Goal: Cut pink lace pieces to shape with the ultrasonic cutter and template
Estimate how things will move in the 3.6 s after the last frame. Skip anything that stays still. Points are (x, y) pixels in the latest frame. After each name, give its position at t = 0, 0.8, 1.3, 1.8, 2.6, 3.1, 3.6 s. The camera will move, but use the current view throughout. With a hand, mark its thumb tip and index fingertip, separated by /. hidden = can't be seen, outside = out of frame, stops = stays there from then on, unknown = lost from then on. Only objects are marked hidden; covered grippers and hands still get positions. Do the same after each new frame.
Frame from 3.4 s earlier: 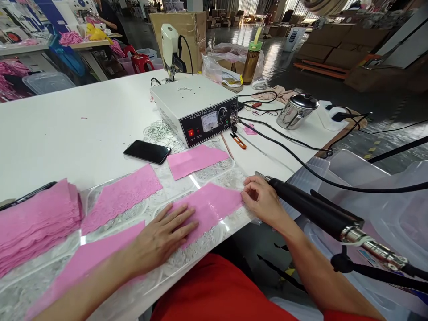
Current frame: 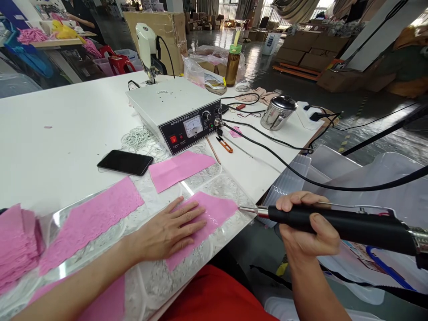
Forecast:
black handheld ultrasonic cutter: (341, 225) (340, 224) (337, 220) (272, 235) (221, 272) (218, 273) (180, 318)
left hand: (193, 238)/(210, 222) (192, 238)/(208, 222) (193, 240)/(208, 222) (180, 248)/(188, 227) (181, 246)/(188, 227) (183, 246)/(188, 227) outside/(121, 314)
right hand: (312, 212)/(304, 206) (305, 209)/(299, 203) (304, 212)/(297, 202) (278, 232)/(272, 216) (212, 285)/(202, 259) (208, 282)/(199, 268) outside/(162, 306)

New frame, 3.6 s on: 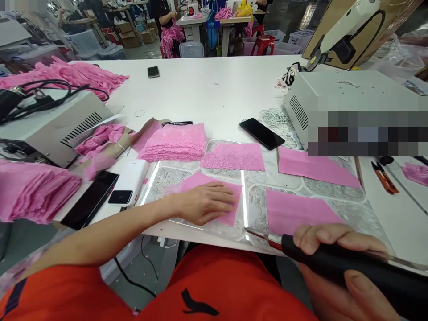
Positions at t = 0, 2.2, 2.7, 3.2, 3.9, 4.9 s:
black handheld ultrasonic cutter: (361, 271) hidden hidden (220, 215) (187, 204) (185, 203)
left hand: (225, 215)/(235, 215) (171, 202)/(188, 204) (160, 201)/(181, 199) (158, 203)/(177, 201) stops

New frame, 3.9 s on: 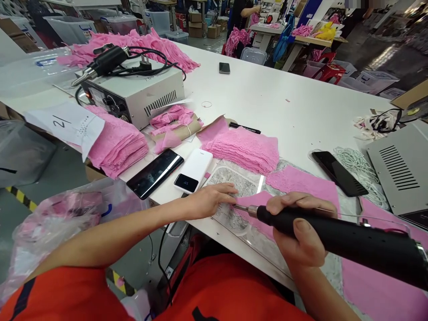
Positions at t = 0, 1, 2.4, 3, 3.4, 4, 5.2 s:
black handheld ultrasonic cutter: (338, 239) (337, 237) (377, 211) (368, 211) (354, 212) (335, 211) outside
left hand: (215, 199)/(238, 205) (214, 199)/(236, 203) (228, 209)/(237, 201) (227, 212)/(235, 203) (227, 213)/(234, 203) (227, 215)/(235, 203) (228, 209)/(241, 197)
right hand: (295, 218)/(301, 206) (290, 217)/(298, 211) (335, 193)/(344, 189) (326, 194)/(334, 191) (311, 196)/(317, 191) (296, 196)/(301, 191) (377, 209)/(386, 202)

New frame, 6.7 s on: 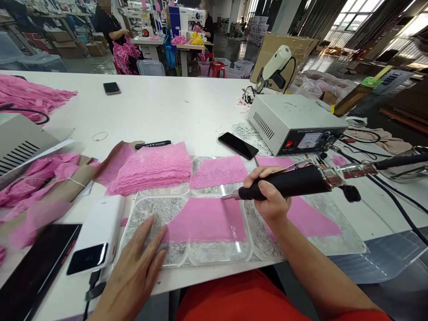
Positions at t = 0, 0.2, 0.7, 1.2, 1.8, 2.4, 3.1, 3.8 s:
black handheld ultrasonic cutter: (289, 183) (296, 183) (315, 186) (331, 195) (331, 197) (341, 212) (368, 194) (360, 192)
left hand: (161, 252)/(166, 228) (161, 252)/(166, 227) (161, 252)/(166, 226) (167, 257)/(178, 234) (172, 259)/(183, 237) (173, 258)/(183, 238) (285, 249)/(284, 232) (285, 252)/(284, 239)
right hand: (259, 183)/(262, 178) (268, 182)/(272, 176) (283, 182)/(287, 177) (299, 193)/(299, 186) (300, 196)/(299, 190) (306, 212)/(302, 204) (334, 190)/(335, 182) (326, 187)/(329, 181)

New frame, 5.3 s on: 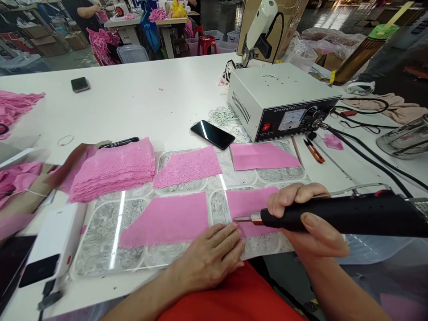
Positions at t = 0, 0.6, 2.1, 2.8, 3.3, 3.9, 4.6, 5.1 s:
black handheld ultrasonic cutter: (344, 215) (368, 209) (376, 199) (410, 204) outside outside outside outside
left hand: (244, 262)/(245, 244) (237, 245)/(243, 231) (235, 230)/(239, 213) (232, 229)/(239, 211) stops
right hand: (305, 214)/(303, 203) (325, 200)/(325, 191) (332, 187)/(338, 181) (367, 188)/(375, 181) (393, 196)/(400, 187) (393, 197)/(398, 192) outside outside

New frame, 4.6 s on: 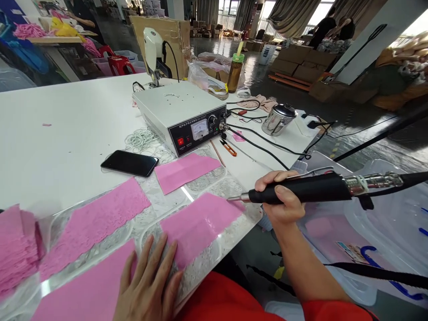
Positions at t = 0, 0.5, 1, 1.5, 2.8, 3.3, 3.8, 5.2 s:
black handheld ultrasonic cutter: (302, 190) (326, 198) (331, 199) (326, 198) hidden (266, 248) hidden hidden
pink lace piece: (199, 226) (199, 226) (199, 226) (199, 226) (195, 248) (104, 305) outside outside
right hand: (278, 188)/(278, 182) (299, 195)/(300, 187) (302, 195)/(304, 187) (296, 193)/(297, 189) unknown

